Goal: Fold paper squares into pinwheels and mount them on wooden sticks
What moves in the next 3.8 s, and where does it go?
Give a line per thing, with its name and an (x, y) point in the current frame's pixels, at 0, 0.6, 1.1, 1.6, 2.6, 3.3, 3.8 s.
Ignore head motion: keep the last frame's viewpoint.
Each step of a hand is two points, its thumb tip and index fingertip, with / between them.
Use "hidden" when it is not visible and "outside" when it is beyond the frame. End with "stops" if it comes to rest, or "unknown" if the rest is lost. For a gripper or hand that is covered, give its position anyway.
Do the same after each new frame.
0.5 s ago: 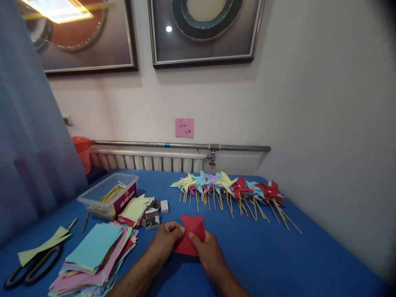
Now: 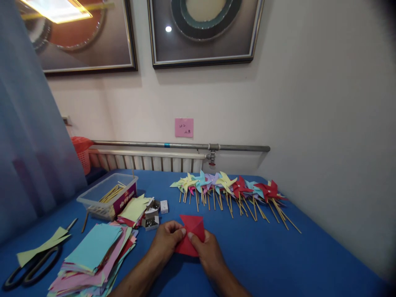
red paper square: (191, 235) (191, 235) (191, 241) (191, 244) (188, 244) (188, 250) (188, 251)
left hand: (190, 230)/(182, 233) (190, 234)/(184, 231) (190, 236)/(183, 234) (192, 239)/(184, 236) (187, 241)/(185, 235) stops
right hand: (186, 231)/(185, 231) (185, 233)/(185, 231) (190, 229)/(191, 228) (186, 237)/(186, 233) (185, 241)/(189, 236) stops

